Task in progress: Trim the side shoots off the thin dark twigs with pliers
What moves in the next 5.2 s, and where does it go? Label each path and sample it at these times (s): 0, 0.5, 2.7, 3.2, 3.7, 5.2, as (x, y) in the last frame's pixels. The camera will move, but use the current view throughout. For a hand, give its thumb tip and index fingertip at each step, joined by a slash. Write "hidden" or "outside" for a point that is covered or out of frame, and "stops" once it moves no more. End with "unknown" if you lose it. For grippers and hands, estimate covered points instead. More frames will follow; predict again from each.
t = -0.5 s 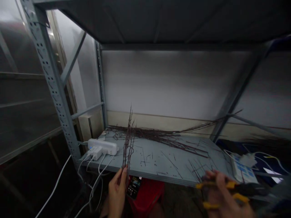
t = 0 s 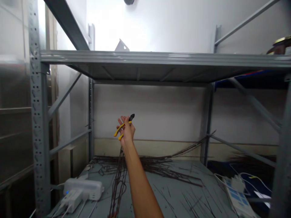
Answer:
thin dark branched twig: (111, 197) (112, 193) hidden hidden hidden outside
yellow-handled pliers: (127, 124) (142, 166) (166, 99) (112, 101) (109, 117) outside
curly dried tendril: (117, 174) (117, 167) (158, 112) (113, 114) hidden hidden
right hand: (128, 116)/(123, 118) (131, 165)/(133, 162) (162, 101)/(161, 101) (109, 100)/(112, 102) (100, 121)/(107, 123) outside

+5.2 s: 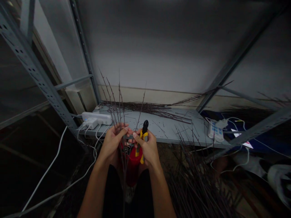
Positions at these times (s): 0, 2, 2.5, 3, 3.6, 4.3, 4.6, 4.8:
thin dark branched twig: (123, 133) hidden (119, 120) (121, 126) (111, 109) (119, 105) stops
yellow-handled pliers: (144, 136) (158, 88) (163, 87) (158, 91) (149, 97) (157, 115) (156, 113) (155, 113)
right hand: (134, 133)/(137, 134) (156, 91)/(156, 96) (161, 89)/(160, 93) (156, 92)/(159, 96) (143, 96)/(146, 102) (149, 113)/(153, 107) (145, 111)/(150, 104) (145, 107)/(148, 111)

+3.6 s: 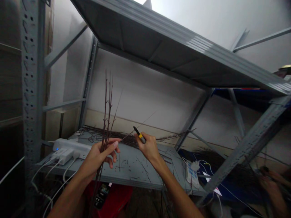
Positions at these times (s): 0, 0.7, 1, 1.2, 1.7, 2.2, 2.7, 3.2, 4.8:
thin dark branched twig: (104, 145) (116, 144) (117, 142) (114, 142) (117, 136) (132, 148) (129, 143) (115, 127) (104, 178)
yellow-handled pliers: (141, 137) (149, 160) (148, 158) (146, 156) (139, 147) (144, 156) (142, 148) (115, 182) (119, 206)
left hand: (118, 144)/(121, 141) (133, 152)/(131, 159) (131, 154)/(130, 162) (129, 151)/(130, 159) (132, 140)/(133, 139) (128, 149)/(136, 146) (132, 147)/(133, 147) (132, 108)/(134, 108) (115, 162)/(112, 163)
right hand: (136, 135)/(137, 140) (141, 156)/(146, 151) (138, 153)/(144, 148) (138, 148)/(140, 152) (129, 152)/(133, 155) (138, 161)/(136, 160) (135, 149)/(138, 155) (105, 188)/(112, 178) (107, 213)/(108, 208)

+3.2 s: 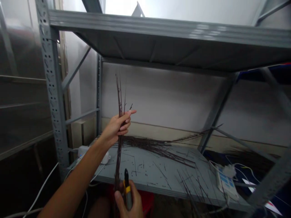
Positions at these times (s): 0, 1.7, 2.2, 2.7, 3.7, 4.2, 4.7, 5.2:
thin dark branched twig: (121, 133) (117, 184) (127, 161) (125, 154) (126, 154) (125, 154) (122, 156) (121, 156)
yellow-handled pliers: (127, 189) (134, 215) hidden hidden (175, 144) (178, 138) (173, 136) (173, 137)
left hand: (131, 113)/(135, 112) (125, 168)/(123, 169) (132, 151)/(133, 153) (133, 156)/(131, 160) (133, 164)/(130, 166) (132, 162)/(129, 167) (130, 161)/(128, 166) (129, 162)/(127, 167)
right hand: (118, 194)/(125, 184) outside/(123, 215) unknown

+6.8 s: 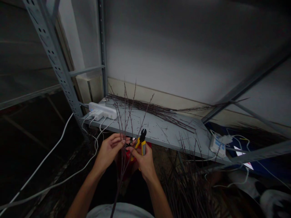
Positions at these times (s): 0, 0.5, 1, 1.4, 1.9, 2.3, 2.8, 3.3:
left hand: (126, 140)/(125, 137) (125, 139)/(124, 136) (123, 134)/(124, 133) (124, 138)/(125, 139) (129, 149)/(125, 141) (129, 148)/(126, 137) stops
right hand: (131, 147)/(134, 143) (127, 147)/(134, 141) (128, 147)/(135, 142) (128, 148)/(135, 143) (130, 146)/(135, 142) (131, 146)/(135, 142) (133, 151)/(139, 141) (137, 146)/(140, 134)

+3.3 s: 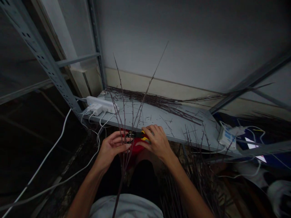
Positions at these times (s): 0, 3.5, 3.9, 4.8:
thin dark branched twig: (126, 139) (137, 112) (135, 116) (127, 126)
yellow-handled pliers: (143, 136) (187, 75) (180, 78) (143, 144)
right hand: (138, 143)/(142, 130) (179, 79)/(181, 83) (175, 79)/(177, 83) (129, 149)/(134, 145)

